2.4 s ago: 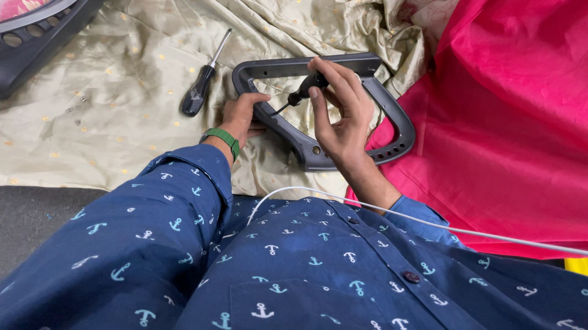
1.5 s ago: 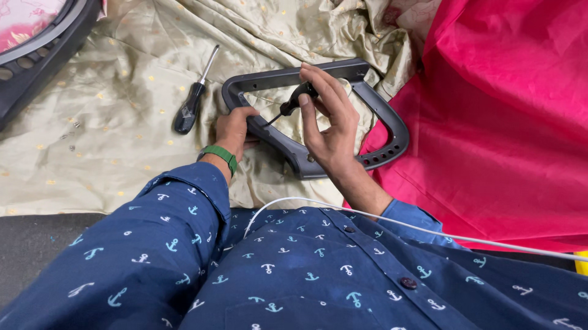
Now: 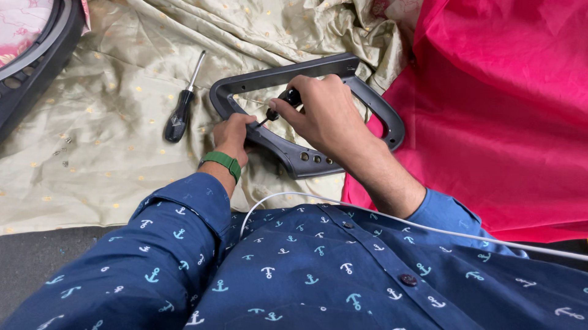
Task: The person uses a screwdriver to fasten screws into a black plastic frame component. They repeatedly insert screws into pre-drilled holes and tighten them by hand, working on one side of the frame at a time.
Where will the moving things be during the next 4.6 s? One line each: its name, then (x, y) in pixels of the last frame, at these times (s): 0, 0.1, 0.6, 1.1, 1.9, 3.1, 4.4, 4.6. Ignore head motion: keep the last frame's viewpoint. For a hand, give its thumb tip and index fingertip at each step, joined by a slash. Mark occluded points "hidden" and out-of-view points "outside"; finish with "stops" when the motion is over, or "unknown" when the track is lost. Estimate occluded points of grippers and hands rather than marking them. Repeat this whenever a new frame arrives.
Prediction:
black-handled screwdriver: (277, 109) (278, 110) (269, 114) (267, 110) (262, 115) stops
left hand: (251, 116)/(250, 119) (246, 109)/(248, 116) (239, 113)/(241, 119) (242, 111)/(242, 119) (237, 109)/(240, 118) (240, 112)/(242, 119) stops
right hand: (275, 106)/(295, 102) (276, 102)/(302, 104) (266, 100)/(290, 104) (273, 107)/(258, 98) (257, 107)/(253, 80) (260, 107)/(249, 82) (249, 103)/(251, 82) (254, 106)/(247, 85)

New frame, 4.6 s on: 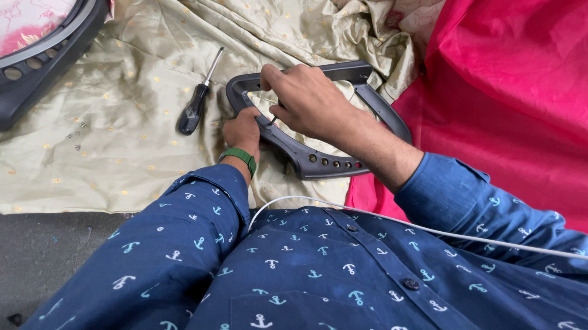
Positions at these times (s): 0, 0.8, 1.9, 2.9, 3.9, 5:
black plastic armrest frame: (318, 117) (318, 118) (317, 117) (318, 108) (320, 101) (317, 101)
black-handled screwdriver: (277, 116) (277, 116) (283, 105) (297, 94) (305, 92) (302, 88)
left hand: (257, 110)/(255, 121) (256, 108)/(255, 119) (255, 109)/(257, 118) (266, 109)/(264, 115) (276, 104)/(274, 111) (271, 110)/(267, 111)
right hand: (273, 105)/(269, 83) (269, 108)/(288, 92) (270, 82)/(277, 65) (295, 82)/(306, 66) (301, 77)/(320, 90) (302, 90)/(317, 72)

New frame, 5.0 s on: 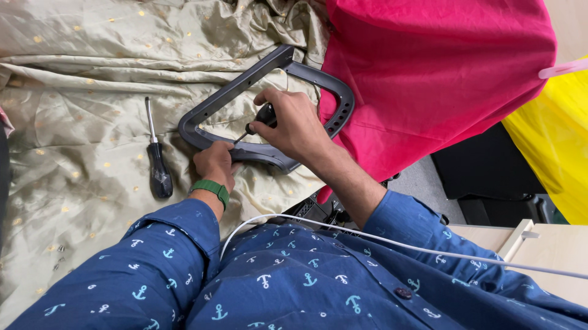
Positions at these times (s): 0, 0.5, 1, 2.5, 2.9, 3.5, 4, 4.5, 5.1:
black plastic armrest frame: (271, 112) (272, 113) (272, 111) (278, 111) (285, 113) (285, 121) (286, 123) (287, 118) (285, 115)
black-handled screwdriver: (254, 126) (259, 127) (255, 130) (292, 126) (298, 132) (266, 136) (254, 134) (267, 134) (285, 142)
left hand: (230, 142)/(226, 142) (226, 132)/(228, 137) (229, 135)/(230, 137) (227, 136)/(233, 146) (232, 143)/(214, 159) (238, 158)/(238, 149) (242, 162)/(238, 153) (241, 160)/(243, 152) (236, 154)/(244, 152)
right hand: (255, 127)/(261, 103) (248, 123)/(263, 108) (255, 126)/(258, 122) (312, 130)/(302, 133) (299, 160)/(290, 146) (259, 161)/(259, 153) (258, 166)/(253, 156) (261, 159)/(259, 152) (295, 150)/(288, 140)

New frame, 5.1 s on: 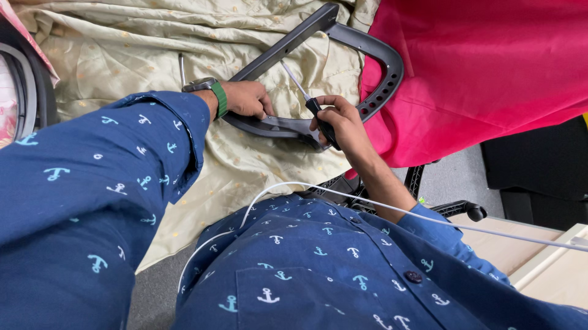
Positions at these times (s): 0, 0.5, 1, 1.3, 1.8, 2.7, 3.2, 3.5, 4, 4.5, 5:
black-handled screwdriver: (311, 104) (310, 99) (325, 97) (310, 99) (298, 103) (281, 98) (275, 101) (276, 96) (277, 98) stops
right hand: (321, 111)/(315, 102) (318, 114)/(325, 99) (327, 92)/(348, 70) (309, 102)/(328, 74) (297, 106)/(312, 77) (274, 109)/(271, 73) (259, 103)/(260, 77) (273, 103)/(274, 74) (271, 101)/(273, 79) (274, 103)/(279, 74) (283, 100)/(278, 76)

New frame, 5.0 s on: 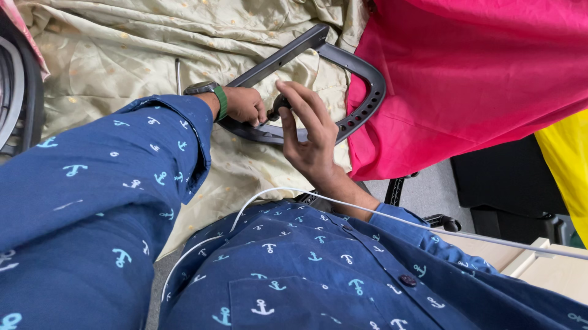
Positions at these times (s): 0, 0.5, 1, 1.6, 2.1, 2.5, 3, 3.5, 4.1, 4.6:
right hand: (282, 109)/(280, 85) (276, 114)/(282, 90) (263, 120)/(267, 105) (270, 123)/(269, 93) (282, 107)/(279, 78) (272, 106)/(274, 82) (276, 110)/(282, 81) (276, 105)/(280, 81) (275, 102)/(276, 79) (268, 103)/(268, 86)

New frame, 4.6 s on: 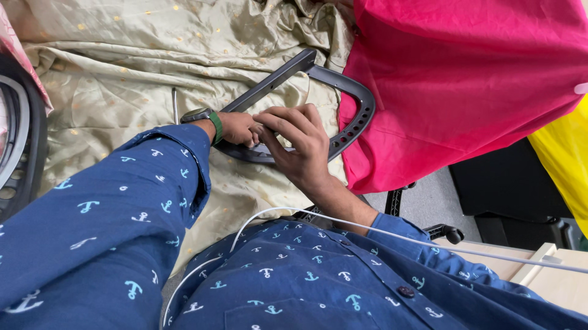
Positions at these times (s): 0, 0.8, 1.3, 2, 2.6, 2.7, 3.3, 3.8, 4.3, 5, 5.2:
black-handled screwdriver: (270, 132) (277, 130) (270, 137) (281, 127) (276, 136) (279, 133) (280, 126) (279, 129) (279, 129) (292, 125) (300, 123)
right hand: (261, 129)/(259, 115) (271, 119)/(287, 125) (264, 130)/(277, 131) (279, 129)/(275, 112) (278, 125)/(294, 122) (279, 125)/(287, 115) (278, 126)/(278, 99) (286, 130)/(279, 121) (271, 128)/(290, 128) (291, 122)/(301, 115) (309, 119)/(315, 117)

